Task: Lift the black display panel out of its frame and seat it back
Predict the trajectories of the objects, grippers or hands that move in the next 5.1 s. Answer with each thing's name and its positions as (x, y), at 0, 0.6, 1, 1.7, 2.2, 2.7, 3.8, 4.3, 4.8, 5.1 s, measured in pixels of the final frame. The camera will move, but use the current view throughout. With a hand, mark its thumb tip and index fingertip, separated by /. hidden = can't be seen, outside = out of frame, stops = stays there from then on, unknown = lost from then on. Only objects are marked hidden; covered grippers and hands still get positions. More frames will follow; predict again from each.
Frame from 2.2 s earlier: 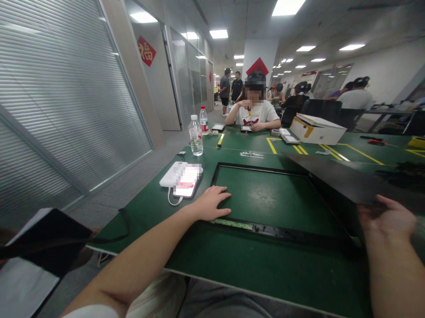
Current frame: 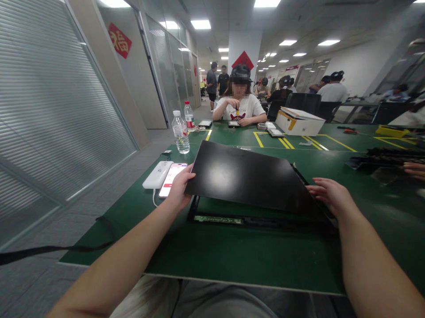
black display panel: (249, 177) (255, 182) (256, 184) (256, 184) (256, 184) (255, 185) (257, 184) (257, 186) stops
left hand: (197, 174)/(204, 162) (205, 181)/(210, 169) (205, 182)/(211, 171) (207, 182)/(211, 171) (208, 184)/(211, 172) (208, 185)/(209, 171) (209, 181)/(211, 169) (211, 185)/(212, 175) (207, 186)/(209, 176) (206, 188)/(207, 179)
right hand: (313, 184)/(312, 180) (316, 184)/(316, 185) (316, 185)/(315, 186) (314, 187)/(314, 188) stops

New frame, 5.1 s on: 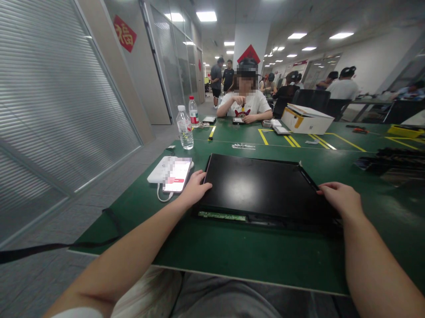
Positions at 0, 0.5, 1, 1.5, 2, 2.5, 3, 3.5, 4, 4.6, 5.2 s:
left hand: (210, 184)/(210, 175) (211, 189)/(212, 182) (211, 191)/(211, 180) (213, 203)/(216, 188) (210, 212)/(222, 190) (210, 211)/(225, 195) (212, 206)/(221, 191) (203, 188)/(208, 184) (200, 188)/(207, 184) (201, 188)/(207, 185) (200, 188)/(202, 189)

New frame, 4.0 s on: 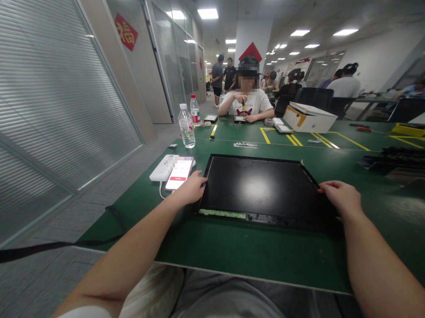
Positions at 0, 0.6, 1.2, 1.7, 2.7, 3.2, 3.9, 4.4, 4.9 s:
black display panel: (262, 186) (262, 186) (261, 186) (260, 184) (262, 182) (262, 183) (262, 180) (262, 176) (267, 172)
left hand: (202, 187)/(208, 182) (202, 186)/(208, 184) (202, 186)/(204, 187) (201, 182)/(205, 181) (214, 179)/(209, 168) (216, 184)/(216, 173) (219, 180)/(218, 168) (221, 177)/(219, 158) (213, 172)/(212, 156)

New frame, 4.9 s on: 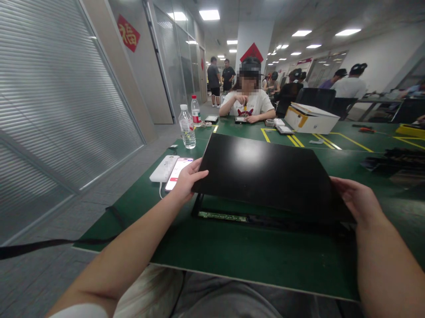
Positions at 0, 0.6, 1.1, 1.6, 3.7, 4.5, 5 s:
black display panel: (267, 173) (279, 176) (280, 172) (323, 163) hidden (350, 178) (337, 169)
left hand: (212, 173)/(211, 157) (216, 176)/(218, 170) (212, 168)/(218, 166) (224, 187)/(224, 176) (231, 225)/(239, 217) stops

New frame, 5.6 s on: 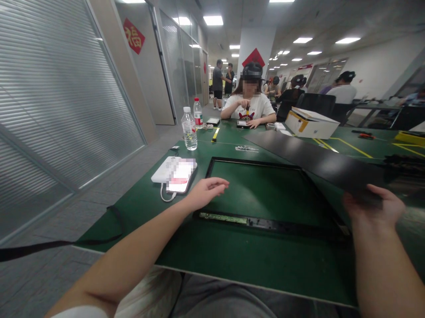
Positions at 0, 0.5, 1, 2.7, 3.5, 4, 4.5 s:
black display panel: (320, 163) (282, 164) (259, 169) (264, 183) (263, 186) (261, 188) (259, 186)
left hand: (227, 187)/(229, 186) (188, 154)/(206, 157) (195, 163)/(198, 154) (207, 181)/(208, 174) (212, 179)/(208, 177) (214, 182)/(211, 173) (211, 182)/(210, 174)
right hand: (364, 187)/(373, 181) (357, 185)/(351, 172) (321, 189)/(317, 186) (328, 191)/(326, 191) (328, 192)/(325, 193) stops

